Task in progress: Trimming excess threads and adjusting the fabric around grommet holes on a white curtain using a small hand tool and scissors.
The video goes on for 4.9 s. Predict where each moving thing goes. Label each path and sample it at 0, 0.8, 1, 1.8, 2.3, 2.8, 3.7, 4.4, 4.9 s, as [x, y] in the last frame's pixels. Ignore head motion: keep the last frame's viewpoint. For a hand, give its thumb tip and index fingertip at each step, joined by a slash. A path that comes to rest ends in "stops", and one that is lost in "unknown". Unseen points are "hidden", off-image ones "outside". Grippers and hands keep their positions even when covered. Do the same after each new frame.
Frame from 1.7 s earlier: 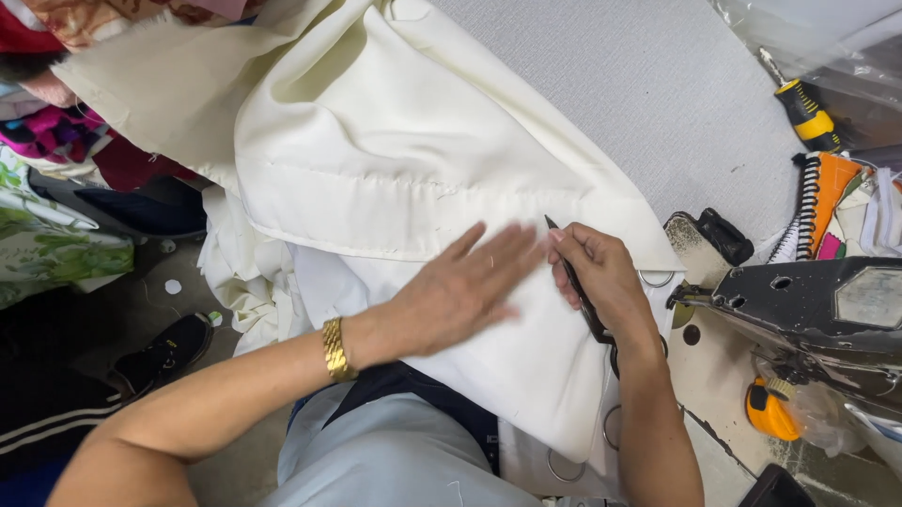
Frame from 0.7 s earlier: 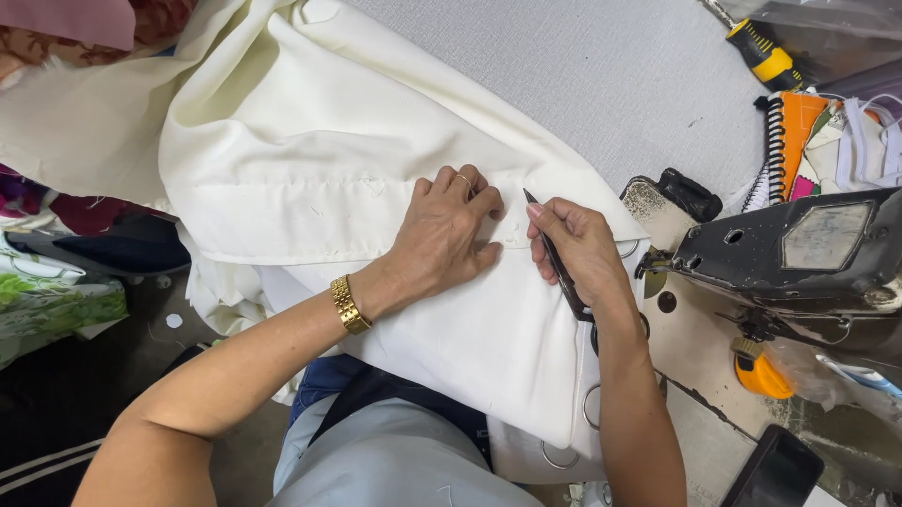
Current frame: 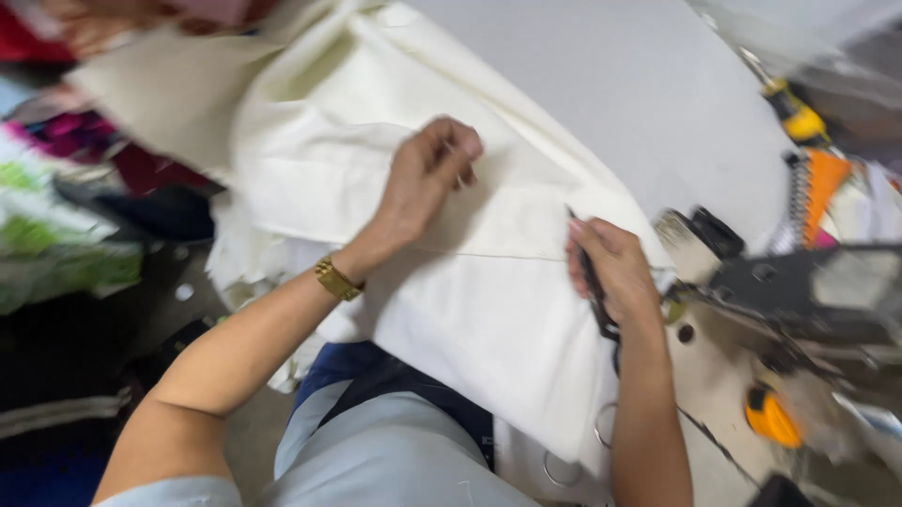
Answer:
black metal scissors: [595, 292] [504, 281] [495, 257] [479, 273] [480, 273] [480, 272] [480, 261] [466, 252] [470, 258]
white curtain with grommets: [430, 208] [397, 204] [396, 203] [383, 198] [388, 199] [388, 197] [391, 197] [386, 192] [399, 200]
left hand: [474, 144]/[477, 149] [359, 236]/[362, 235] [350, 237]/[354, 241] [343, 225]/[345, 221] [345, 232]/[358, 232] [336, 230]/[341, 238] [346, 222]/[354, 215] [341, 212]/[348, 215] [373, 236]/[372, 227]
right hand: [572, 223]/[566, 245] [450, 268]/[456, 276] [415, 254]/[426, 266] [410, 245]/[424, 262] [411, 243]/[421, 259] [410, 244]/[423, 259] [405, 252]/[421, 264] [376, 240]/[398, 265] [417, 203]/[428, 235]

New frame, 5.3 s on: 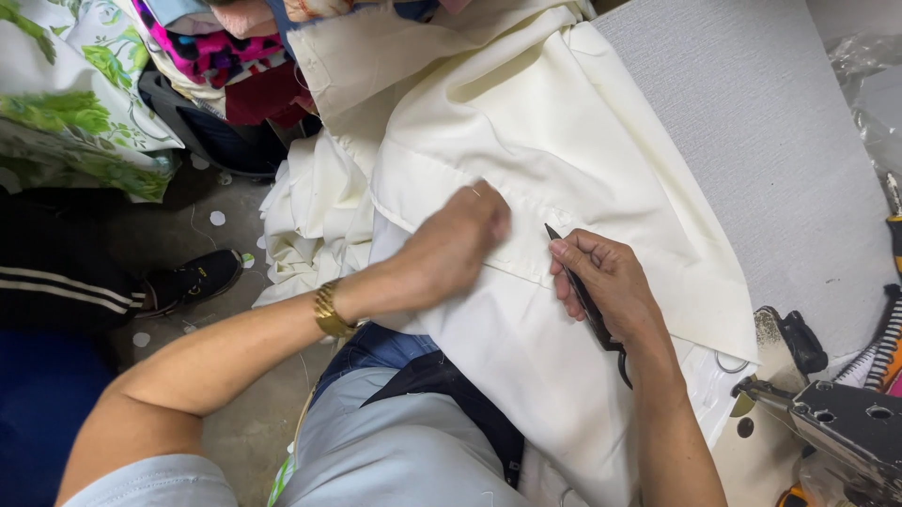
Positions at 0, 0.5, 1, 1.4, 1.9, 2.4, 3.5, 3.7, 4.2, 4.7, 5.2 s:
black metal scissors: [592, 311] [590, 312] [715, 346] [684, 344] [683, 351] [612, 311] [611, 307] [624, 300] [664, 330] [749, 210] [750, 210]
left hand: [498, 232]/[501, 229] [503, 251]/[498, 246] [623, 330]/[628, 269] [389, 178]/[366, 139] [493, 261]/[496, 253] [493, 258]/[489, 254] [494, 256]/[494, 253] [480, 212]/[484, 202] [455, 232]/[458, 151] [578, 296]/[570, 306] [554, 284]/[565, 319]
right hand: [551, 239]/[549, 271] [549, 244]/[547, 273] [684, 268]/[673, 291] [685, 271]/[671, 297] [678, 280]/[670, 300] [520, 283]/[531, 296] [509, 272]/[524, 292] [560, 243]/[559, 266] [656, 255]/[652, 292] [705, 125]/[708, 135] [582, 301]/[603, 294]

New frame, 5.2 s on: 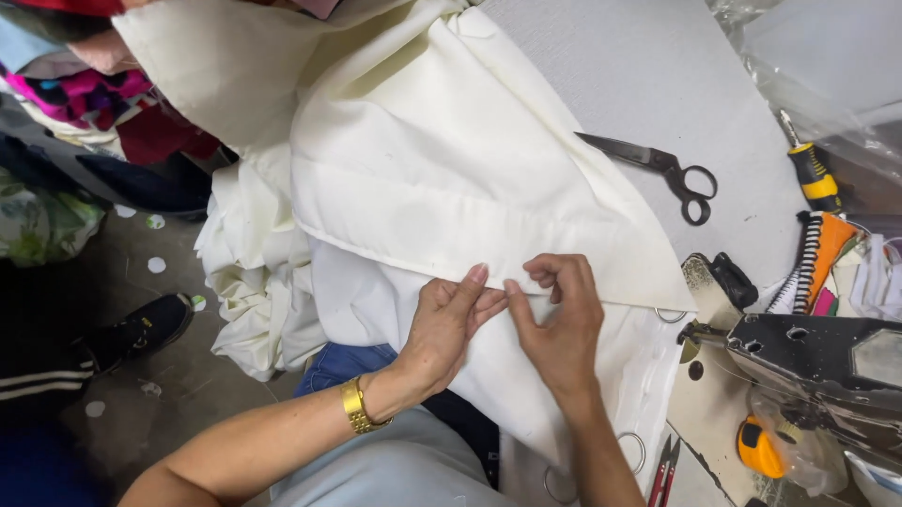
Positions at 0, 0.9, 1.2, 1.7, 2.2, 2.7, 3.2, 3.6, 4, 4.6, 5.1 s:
white curtain with grommets: [465, 230] [456, 231] [455, 230] [451, 225] [454, 227] [452, 229] [450, 230] [447, 222] [445, 222] [438, 222] [438, 217]
left hand: [482, 268]/[501, 301] [471, 272]/[504, 294] [465, 261]/[459, 313] [464, 265]/[503, 281] [525, 282]/[558, 301] [528, 280]/[561, 314] [518, 291]/[545, 314] [553, 291]/[573, 307] [555, 284]/[587, 306] [547, 283]/[584, 307] [524, 279]/[557, 292]
right hand: [511, 281]/[529, 270] [522, 285]/[517, 285] [496, 328]/[492, 338] [468, 384]/[452, 370] [580, 290]/[578, 282] [516, 382]/[508, 376] [573, 319]/[563, 322] [640, 314]/[632, 309] [600, 296]/[595, 298] [608, 310]/[619, 297] [610, 313]/[624, 291]

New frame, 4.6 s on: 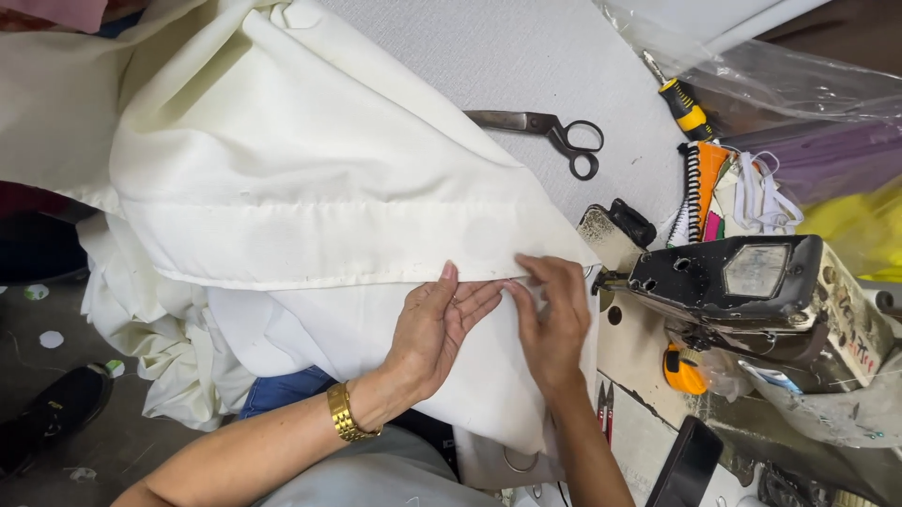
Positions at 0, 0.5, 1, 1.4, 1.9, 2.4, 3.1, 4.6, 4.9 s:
black metal scissors: [536, 123] [536, 123] [536, 123] [536, 123] [536, 123] [536, 123] [536, 125] [575, 236] [566, 238]
white curtain with grommets: [327, 225] [328, 220] [334, 227] [336, 228] [341, 229] [345, 233] [351, 222] [343, 216] [340, 217]
left hand: [450, 264]/[494, 279] [427, 264]/[465, 269] [427, 266]/[468, 273] [430, 268]/[473, 277] [417, 267]/[460, 275] [415, 268]/[462, 270] [453, 278]/[463, 273] [446, 250]/[475, 264] [448, 247]/[480, 261]
right hand: [513, 277]/[518, 263] [514, 279]/[522, 255] [504, 274]/[502, 274] [511, 274]/[507, 275] [482, 274]/[478, 269] [510, 275]/[501, 292] [486, 144]/[482, 104] [507, 254]/[520, 250] [495, 255]/[509, 257]

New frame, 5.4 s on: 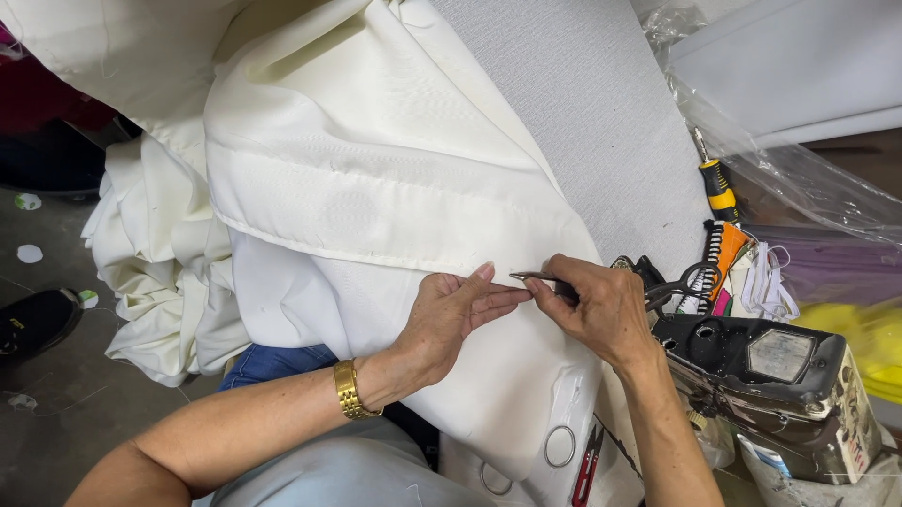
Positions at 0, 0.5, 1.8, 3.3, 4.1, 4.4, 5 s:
black metal scissors: [606, 289] [596, 284] [603, 182] stops
white curtain with grommets: [397, 213] [393, 209] [388, 210] [380, 207] [375, 216] [346, 208] [321, 216]
left hand: [492, 264]/[517, 285] [478, 261]/[508, 284] [380, 250]/[419, 259] [362, 253]/[399, 257] [355, 256]/[403, 282] [218, 229]/[246, 218] [222, 222]/[246, 221]
right hand: [531, 278]/[545, 287] [523, 280]/[537, 286] [442, 262]/[441, 257] [494, 261]/[490, 260] [478, 275]/[478, 279] [401, 265]/[404, 257] [312, 255]/[308, 272]

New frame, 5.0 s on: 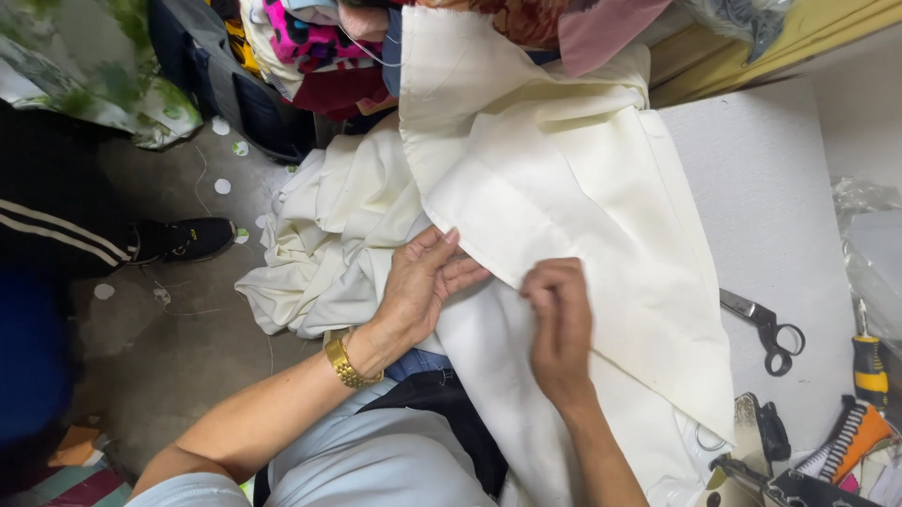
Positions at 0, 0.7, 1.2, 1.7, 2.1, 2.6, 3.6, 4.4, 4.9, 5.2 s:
black metal scissors: [757, 315] [757, 315] [757, 315] [757, 315] [757, 315] [757, 315] [757, 315] [852, 276] [661, 485] [663, 483]
white curtain with grommets: [547, 253] [581, 275] [592, 279] [583, 274] [583, 274] [610, 284] [572, 287] [562, 282] [550, 276] [549, 276]
left hand: [456, 228]/[470, 233] [556, 309]/[550, 304] [567, 262]/[540, 276] [630, 374]/[640, 351] [630, 376]/[653, 360] [657, 328]/[655, 328] [638, 383]/[649, 378] [632, 366]/[628, 376] [643, 373]/[634, 369] [642, 374]/[634, 369]
right hand: [546, 282]/[528, 293] [590, 387]/[616, 351] [602, 394]/[632, 364] [632, 404]/[678, 386] [652, 410]/[690, 391] [687, 388]/[681, 377] [657, 389]/[659, 386] [885, 302]/[862, 280] [653, 419]/[636, 422] [644, 415]/[634, 424]

